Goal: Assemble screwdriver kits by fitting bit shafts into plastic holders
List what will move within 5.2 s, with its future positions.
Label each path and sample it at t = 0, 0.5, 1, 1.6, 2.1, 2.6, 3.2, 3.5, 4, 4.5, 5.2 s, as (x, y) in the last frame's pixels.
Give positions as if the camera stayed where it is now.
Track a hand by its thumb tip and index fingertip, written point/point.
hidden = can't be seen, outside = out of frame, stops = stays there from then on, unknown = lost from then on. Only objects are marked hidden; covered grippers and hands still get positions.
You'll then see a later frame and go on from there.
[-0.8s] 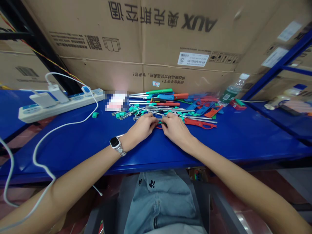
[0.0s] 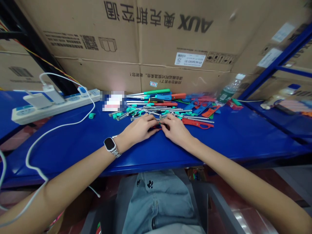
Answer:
left hand: (159, 129)/(159, 126) (159, 128)/(158, 128) (155, 127)/(159, 124) (164, 136)/(164, 125) (164, 132)/(162, 128) (165, 130)/(161, 128) (164, 132)/(161, 130) (163, 132)/(161, 129) (163, 132)/(160, 129) (161, 131)/(158, 123) (157, 132)/(161, 124)
right hand: (163, 124)/(158, 124) (164, 125)/(161, 126) (171, 125)/(160, 120) (168, 127)/(162, 124) (170, 127)/(166, 128) (168, 129)/(166, 129) (169, 129)/(165, 130) (168, 129)/(165, 130) (168, 130)/(165, 131) (168, 130)/(162, 122) (170, 128)/(163, 121)

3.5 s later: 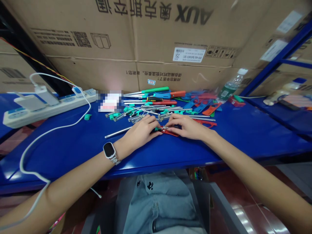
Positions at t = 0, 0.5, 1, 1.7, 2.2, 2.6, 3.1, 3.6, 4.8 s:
red lighter body with long metal tube: (158, 130) (158, 129) (154, 127) (152, 127) (147, 125) stops
left hand: (162, 132)/(160, 129) (162, 132)/(159, 129) (159, 131)/(156, 122) (155, 132)/(159, 124) (145, 127)/(148, 124) (142, 125)/(145, 128) stops
right hand: (167, 129)/(164, 130) (167, 130)/(164, 130) (167, 129)/(161, 122) (169, 127)/(162, 121) (165, 127)/(159, 119) (155, 127)/(156, 124) stops

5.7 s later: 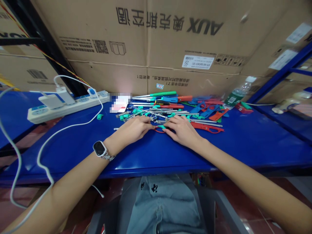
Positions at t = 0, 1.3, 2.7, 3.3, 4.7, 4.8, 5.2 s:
red lighter body with long metal tube: (155, 128) (156, 125) (178, 125) (178, 125) (152, 126) stops
red plastic handle cover: (207, 127) (207, 127) (218, 124) (193, 101) (167, 127) stops
left hand: (150, 126)/(156, 129) (150, 128)/(156, 127) (198, 124)/(197, 126) (182, 119)/(180, 121) (150, 127)/(152, 125) (150, 128)/(152, 126) (142, 127)/(144, 125)
right hand: (163, 129)/(163, 129) (165, 127)/(163, 126) (222, 133)/(217, 125) (181, 111)/(177, 101) (167, 131)/(162, 124) stops

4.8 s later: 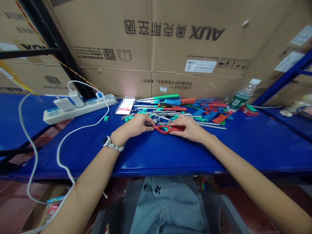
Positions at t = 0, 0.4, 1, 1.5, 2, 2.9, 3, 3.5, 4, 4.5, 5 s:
red lighter body with long metal tube: (156, 127) (155, 128) (154, 128) (154, 127) (153, 128) (157, 129) (157, 129) (159, 123) stops
left hand: (154, 129)/(156, 127) (146, 129)/(148, 126) (149, 128)/(150, 129) (150, 127)/(150, 128) (151, 128)/(151, 128) (156, 130)/(156, 130) (156, 130)/(156, 130) (158, 125)/(158, 122) (161, 125)/(164, 119) (161, 124)/(161, 122) (160, 124)/(160, 122)
right hand: (170, 133)/(166, 127) (169, 133)/(166, 127) (170, 134)/(168, 128) (170, 133)/(168, 127) (169, 132)/(167, 128) (168, 130)/(166, 129) (169, 130)/(166, 128) (168, 129)/(173, 131) (169, 127)/(172, 125) (168, 129)/(169, 127) (169, 128)/(173, 130)

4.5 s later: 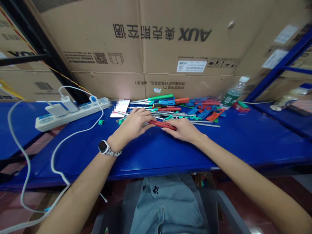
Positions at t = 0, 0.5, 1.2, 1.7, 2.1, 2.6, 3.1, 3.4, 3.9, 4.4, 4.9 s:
red lighter body with long metal tube: (153, 122) (153, 123) (152, 123) (155, 112) (160, 105) (163, 107) (160, 121) (160, 121) (159, 121) (161, 122) (161, 123)
red plastic handle cover: (164, 125) (164, 125) (163, 126) (166, 119) (165, 115) (159, 110) (157, 124) (157, 124) (156, 124) (157, 124) (158, 125)
left hand: (155, 125)/(155, 123) (155, 125)/(154, 123) (156, 126)/(155, 126) (153, 110)/(145, 111) (166, 100)/(169, 110) (166, 110)/(160, 114) (160, 125)/(158, 128) (162, 124)/(159, 128) (161, 124)/(159, 129) (161, 125)/(159, 129) (159, 127)/(158, 130)
right hand: (163, 129)/(164, 128) (163, 129)/(168, 130) (161, 129)/(168, 132) (165, 121)/(169, 127) (163, 117)/(164, 127) (167, 112)/(168, 124) (164, 112)/(168, 125) (166, 111)/(168, 126) (170, 108)/(170, 122) (167, 112)/(169, 118) (159, 120)/(166, 128)

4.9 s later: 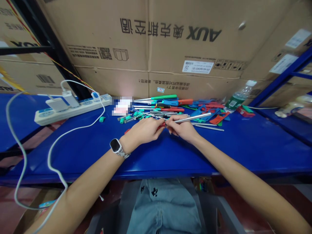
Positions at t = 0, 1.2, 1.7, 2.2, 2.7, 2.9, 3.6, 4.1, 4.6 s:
red lighter body with long metal tube: (164, 124) (164, 123) (163, 123) (164, 124) (163, 120) (163, 119) (147, 112) (137, 115) (137, 113)
red plastic handle cover: (161, 125) (161, 125) (160, 126) (161, 125) (161, 122) (160, 122) (144, 114) (135, 118) (134, 116)
left hand: (162, 128)/(161, 130) (165, 127)/(161, 132) (165, 127)/(161, 131) (165, 127)/(162, 130) (166, 123)/(162, 127) (166, 122)/(162, 127) (149, 114)/(146, 119) (141, 116)/(138, 121) (139, 115)/(136, 120)
right hand: (163, 121)/(169, 129) (170, 112)/(176, 122) (169, 111)/(175, 122) (166, 112)/(174, 121) (168, 105)/(173, 117) (174, 97)/(173, 113) (158, 108)/(158, 112) (143, 112)/(142, 112) (146, 109)/(146, 110)

